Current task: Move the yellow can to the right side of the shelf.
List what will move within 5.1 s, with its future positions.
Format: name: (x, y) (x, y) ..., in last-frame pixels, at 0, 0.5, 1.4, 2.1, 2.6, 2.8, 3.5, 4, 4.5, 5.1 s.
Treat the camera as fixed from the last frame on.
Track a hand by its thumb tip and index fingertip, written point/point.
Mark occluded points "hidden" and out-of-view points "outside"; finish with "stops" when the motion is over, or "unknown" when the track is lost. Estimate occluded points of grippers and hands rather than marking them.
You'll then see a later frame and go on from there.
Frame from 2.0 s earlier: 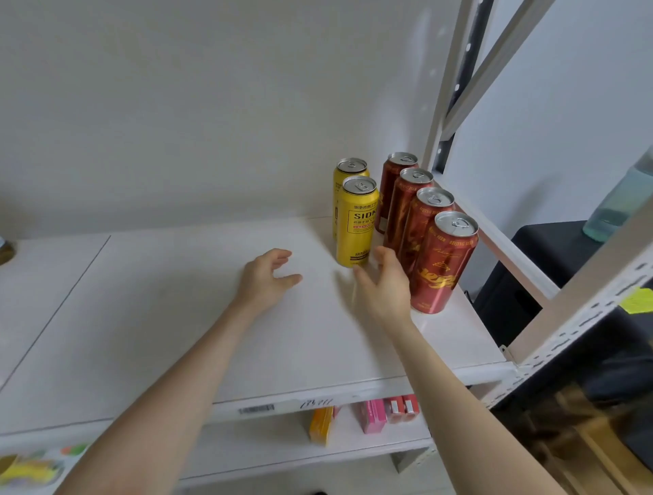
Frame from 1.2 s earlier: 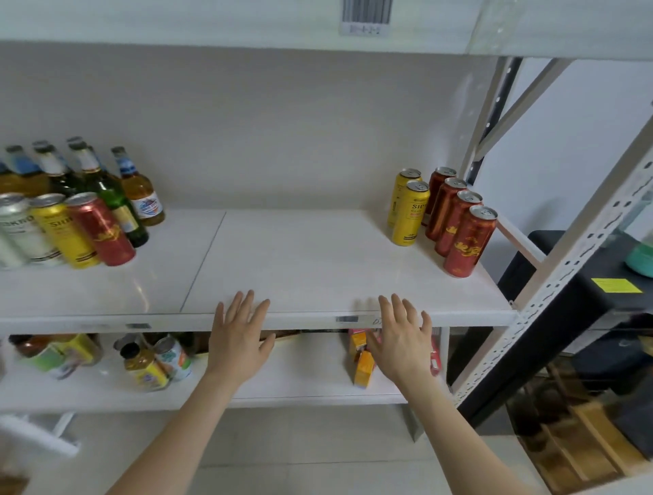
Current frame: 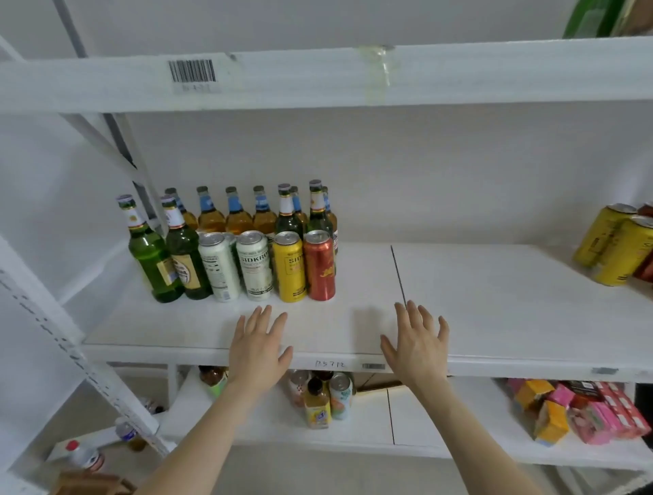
yellow can: (290, 267) (290, 267) (291, 264) (279, 285) (241, 316) (236, 325) (358, 357) (510, 343) outside outside
red can: (319, 265) (319, 265) (320, 265) (332, 285) (328, 321) (334, 336) (475, 364) (619, 365) outside outside
left hand: (292, 341)/(283, 307) (261, 316)/(257, 285) (303, 290)/(289, 275) (296, 313)/(283, 286) (259, 341)/(259, 315) (255, 350)/(254, 322) (380, 384)/(354, 344) (527, 373)/(488, 332) outside/(630, 317) outside
right hand: (383, 333)/(401, 303) (315, 307)/(337, 282) (312, 272)/(323, 262) (325, 282)/(335, 271) (323, 312)/(332, 308) (327, 325)/(340, 318) (467, 352)/(470, 339) (610, 357)/(608, 344) outside outside

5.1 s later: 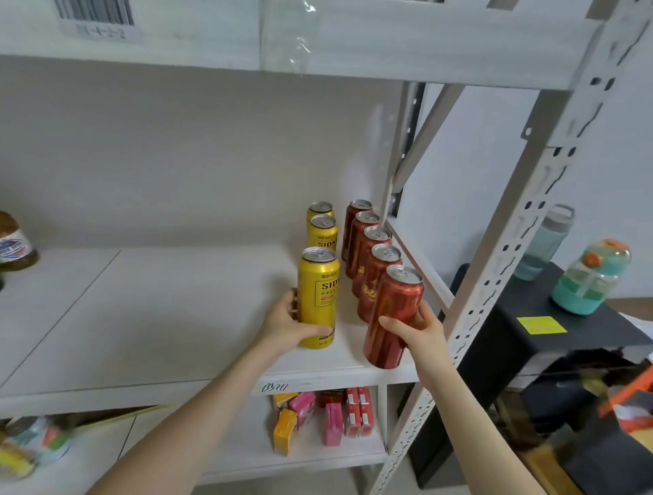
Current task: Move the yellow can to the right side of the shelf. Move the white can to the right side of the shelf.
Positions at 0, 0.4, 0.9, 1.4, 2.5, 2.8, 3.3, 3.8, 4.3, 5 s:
yellow can: (318, 298) (318, 289) (321, 279) (323, 275) (328, 271) stops
left hand: (334, 331)/(313, 297) (330, 321)/(311, 290) (333, 312)/(316, 279) (327, 310)/(312, 282) (296, 323)/(284, 302) (261, 381)/(249, 348) (189, 453)/(184, 397) outside outside outside
right hand: (380, 321)/(394, 296) (374, 320)/(392, 297) (374, 327)/(392, 298) (378, 333)/(394, 306) (379, 334)/(406, 312) (373, 373)/(402, 340) (303, 436)/(333, 379) (128, 455)/(169, 390) outside/(18, 360) outside

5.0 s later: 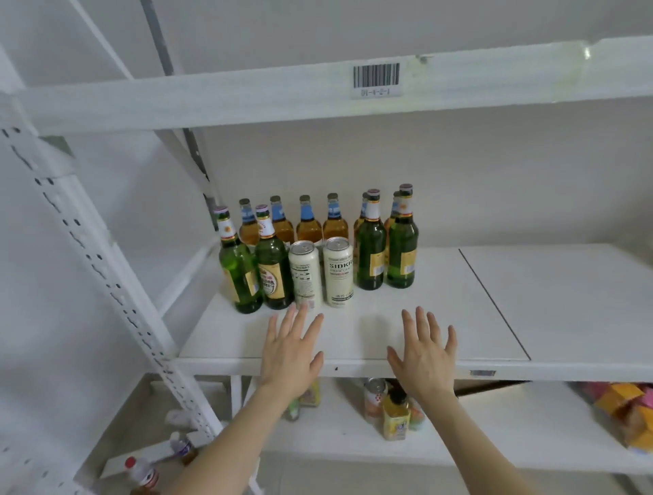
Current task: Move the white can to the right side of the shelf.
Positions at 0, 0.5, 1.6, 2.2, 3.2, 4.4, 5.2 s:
white can: (305, 275) (305, 275) (310, 273) (301, 292) (323, 334) (627, 301) outside
white can: (339, 272) (339, 272) (338, 271) (345, 288) (390, 336) outside outside
left hand: (323, 347)/(318, 308) (280, 330)/(273, 297) (325, 295)/(307, 281) (317, 318)/(299, 291) (341, 358)/(328, 326) (643, 328)/(601, 296) outside
right hand: (387, 341)/(407, 307) (339, 322)/(361, 290) (332, 282)/(344, 265) (344, 295)/(349, 279) (390, 323)/(398, 314) outside outside

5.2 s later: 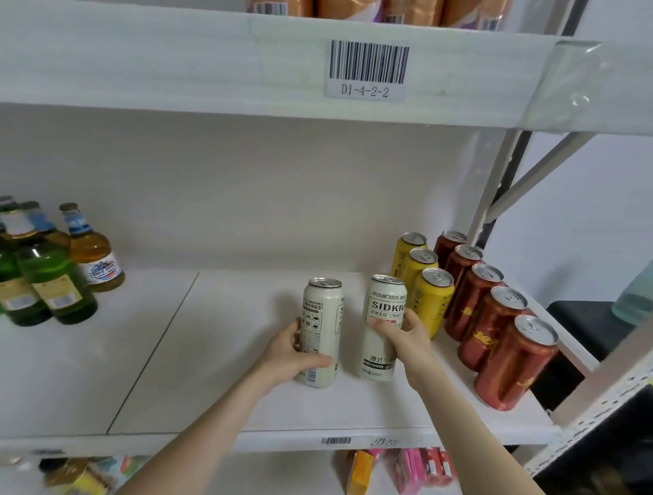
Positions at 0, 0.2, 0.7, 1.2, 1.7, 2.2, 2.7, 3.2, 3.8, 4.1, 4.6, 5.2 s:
white can: (321, 332) (313, 315) (322, 295) (320, 296) (319, 298) (347, 318) (375, 315) (372, 299) (372, 293) stops
white can: (382, 327) (371, 307) (370, 274) (365, 272) (366, 261) stops
left hand: (331, 364)/(320, 329) (323, 345)/(314, 313) (332, 324)/(322, 292) (329, 326)/(320, 295) (317, 338)/(310, 308) (340, 362)/(335, 329) (363, 357)/(359, 323) (361, 340)/(357, 310) (360, 333)/(356, 306) (352, 334)/(350, 305) (292, 364)/(286, 344) (168, 486)/(164, 433)
right hand: (367, 322)/(380, 314) (360, 303)/(371, 295) (357, 272)/(371, 263) (353, 275)/(368, 263) (361, 292)/(385, 281) (347, 330)/(359, 301) (377, 321)/(383, 302) (374, 304)/(382, 289) (374, 300)/(380, 283) (375, 301)/(381, 288) (371, 371)/(382, 353) (295, 468)/(318, 422)

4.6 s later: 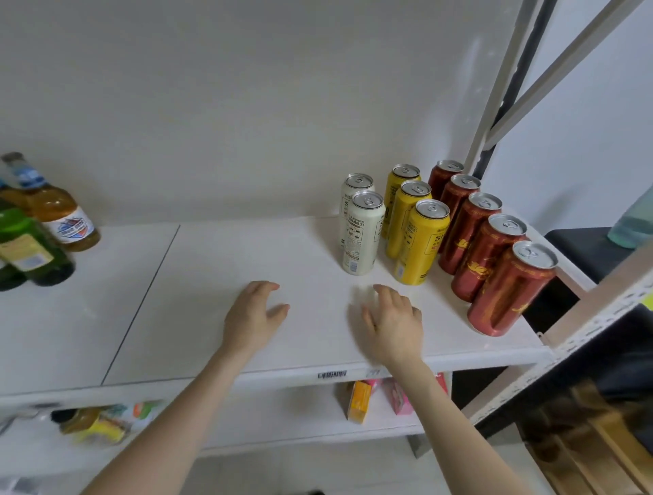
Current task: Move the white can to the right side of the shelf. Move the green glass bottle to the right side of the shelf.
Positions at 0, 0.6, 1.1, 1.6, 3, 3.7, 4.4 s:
left hand: (284, 310)/(275, 291) (168, 430)/(157, 384) outside outside outside outside outside
right hand: (364, 311)/(375, 293) (291, 405)/(312, 362) (76, 423)/(112, 365) outside outside outside outside

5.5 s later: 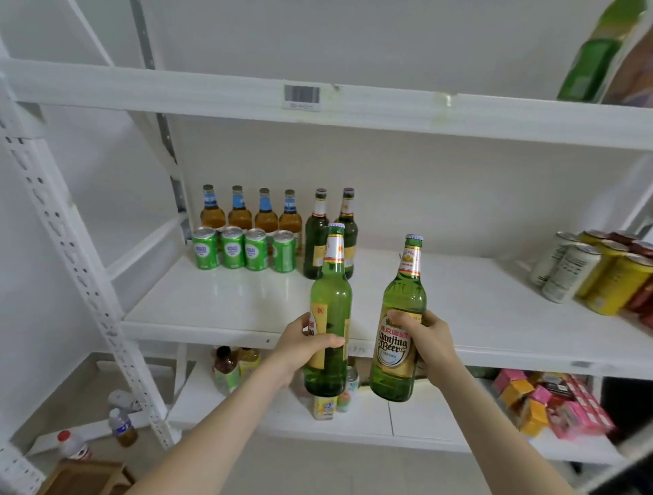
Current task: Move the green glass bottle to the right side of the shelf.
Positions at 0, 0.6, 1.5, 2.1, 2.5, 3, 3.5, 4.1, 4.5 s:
green glass beer bottle: (330, 322) (459, 283) (541, 268) (504, 245) (498, 246) (496, 248) (511, 261) (557, 266) (548, 258)
green glass beer bottle: (400, 330) (524, 290) (595, 266) (551, 240) (544, 237) (541, 238) (570, 228) stops
left hand: (344, 340)/(334, 322) (461, 300)/(446, 287) (542, 288)/(512, 276) (506, 268)/(482, 254) (498, 270)/(477, 254) (492, 279)/(474, 260) (500, 301)/(482, 284) (534, 311)/(518, 291) (526, 300)/(515, 281)
right hand: (388, 315)/(394, 309) (494, 287)/(495, 284) (549, 270)/(551, 264) (517, 249)/(520, 241) (510, 248)/(515, 238) (511, 250)/(515, 243) (521, 275)/(526, 263) (544, 278)/(542, 266) (536, 269)/(535, 258)

